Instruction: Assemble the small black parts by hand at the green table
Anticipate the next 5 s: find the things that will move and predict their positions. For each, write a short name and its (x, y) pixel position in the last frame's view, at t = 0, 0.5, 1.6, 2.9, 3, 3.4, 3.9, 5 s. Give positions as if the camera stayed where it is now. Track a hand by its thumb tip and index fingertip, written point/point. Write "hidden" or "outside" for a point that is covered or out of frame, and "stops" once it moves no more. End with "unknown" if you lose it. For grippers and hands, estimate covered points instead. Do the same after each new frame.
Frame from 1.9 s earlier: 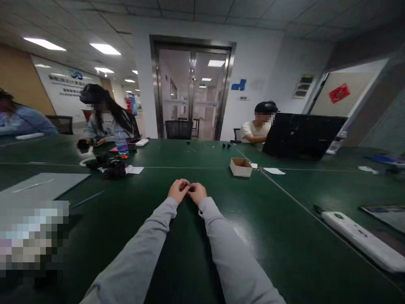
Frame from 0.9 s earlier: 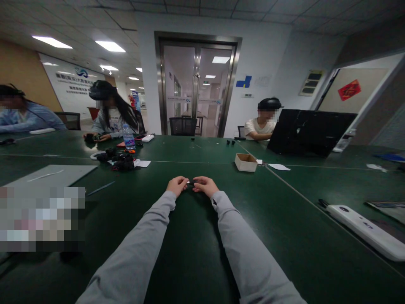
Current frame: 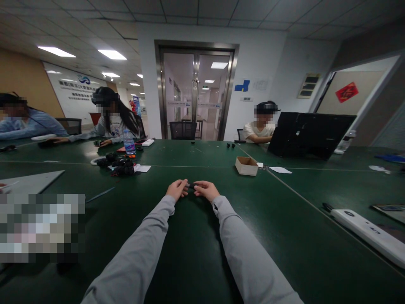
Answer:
right hand: (193, 188)/(193, 184) (193, 189)/(193, 184) (192, 191)/(193, 185) (193, 190)/(193, 183) (193, 190)/(193, 183) (192, 190)/(192, 183) (192, 190)/(192, 183) (186, 194)/(189, 189)

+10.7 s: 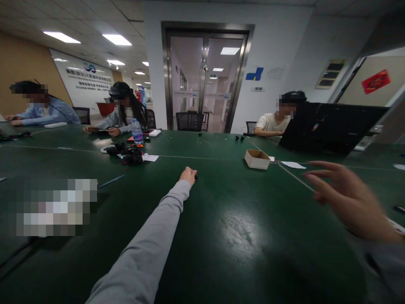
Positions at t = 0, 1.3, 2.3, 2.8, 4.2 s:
left hand: (195, 171)/(194, 173) (194, 170)/(193, 169) (192, 170)/(191, 180) (197, 175)/(195, 173) (194, 169)/(192, 181)
right hand: (284, 175)/(277, 169) (199, 171)/(201, 168) (200, 178)/(201, 173) (201, 173)/(202, 174) (202, 177)/(202, 172)

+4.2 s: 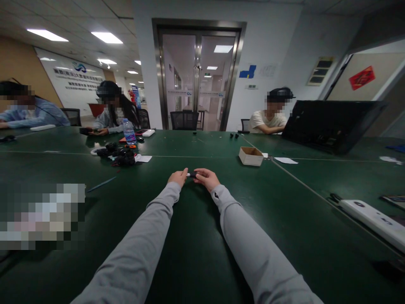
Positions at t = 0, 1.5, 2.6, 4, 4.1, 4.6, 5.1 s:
left hand: (187, 169)/(186, 181) (190, 170)/(188, 177) (189, 172)/(190, 170) stops

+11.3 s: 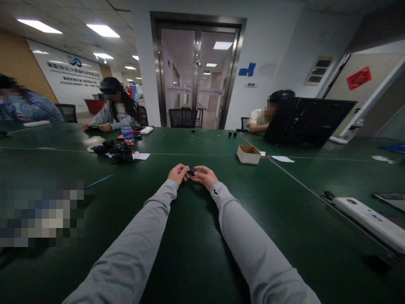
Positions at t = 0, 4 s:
small black plastic part with silver tip: (191, 172) (201, 171)

